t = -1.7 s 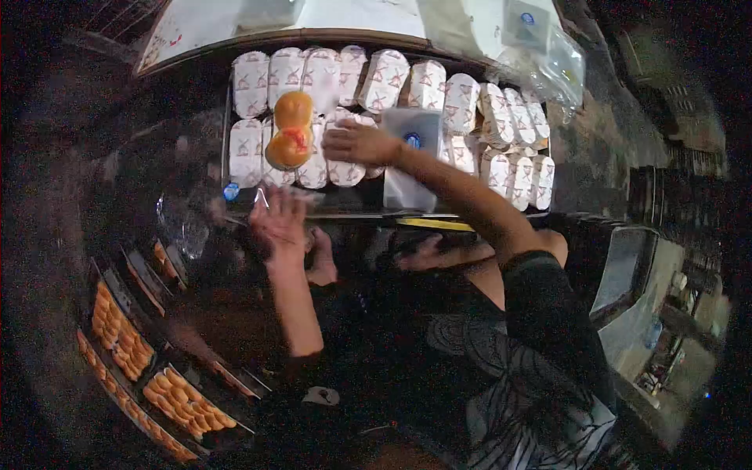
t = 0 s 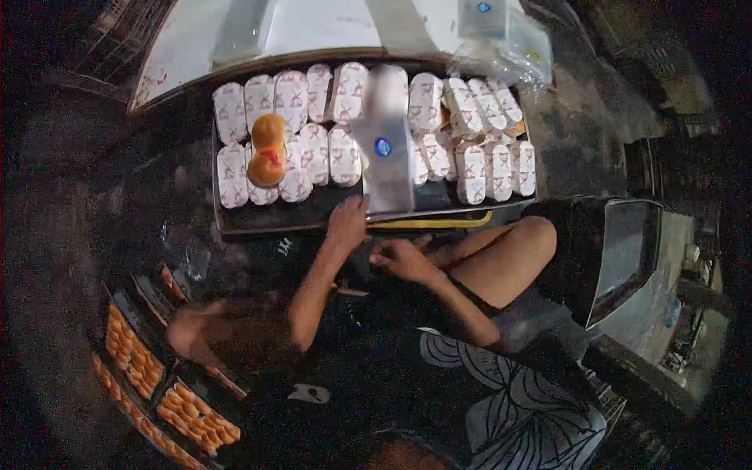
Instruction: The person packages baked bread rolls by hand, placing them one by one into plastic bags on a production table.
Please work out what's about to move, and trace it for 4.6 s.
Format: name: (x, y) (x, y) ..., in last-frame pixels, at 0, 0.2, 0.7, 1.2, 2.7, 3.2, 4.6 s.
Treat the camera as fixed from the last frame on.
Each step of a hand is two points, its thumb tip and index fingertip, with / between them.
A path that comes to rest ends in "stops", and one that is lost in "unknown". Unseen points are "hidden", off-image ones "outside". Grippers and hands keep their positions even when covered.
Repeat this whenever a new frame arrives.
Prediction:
double bun with red topping: (268, 150) (268, 150) (268, 150) (268, 150) (334, 223) (297, 191) hidden
clear plastic bag with blue logo: (387, 168) (388, 169) (384, 179) (356, 204) (300, 186) (277, 172) hidden
clear plastic bag with blue logo: hidden hidden hidden (388, 159) (388, 159) (388, 159) (394, 189)
left hand: (363, 214)/(366, 205) (365, 223)/(370, 214) (368, 217)/(367, 218) (374, 217)/(373, 213) (310, 212)/(322, 182) (296, 206)/(307, 175) (376, 221)/(376, 217)
right hand: (368, 251)/(368, 242) (378, 261)/(382, 260) (381, 256)/(387, 254) (385, 215)/(381, 214) (335, 208)/(369, 175) (330, 224)/(349, 185) (387, 230)/(390, 223)

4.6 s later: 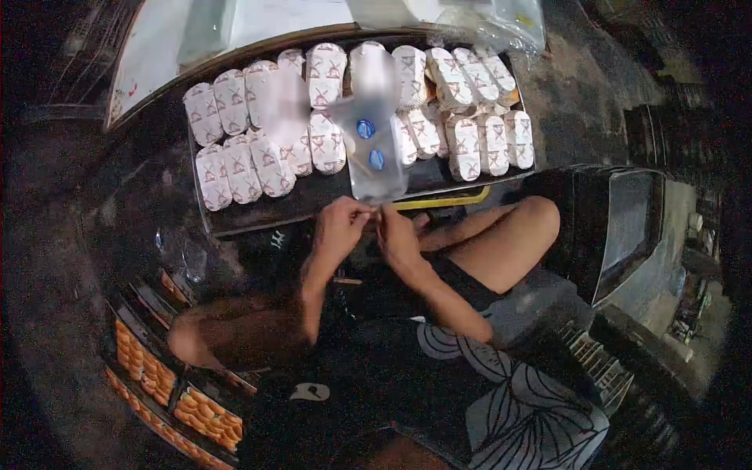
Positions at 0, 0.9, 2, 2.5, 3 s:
plain double bun in paper liner: (327, 142) (321, 134) (346, 228) (308, 210) outside
clear plastic bag with blue logo: (377, 176) (232, 221) (292, 180) (285, 185) outside
left hand: (362, 212)/(362, 206) (221, 225)/(229, 200) (323, 219)/(308, 184) (291, 220)/(311, 194) (378, 205)/(374, 188)
right hand: (374, 219)/(378, 211) (312, 171)/(314, 146) (341, 205)/(360, 178) (331, 250)/(342, 201) (324, 67)/(338, 36)

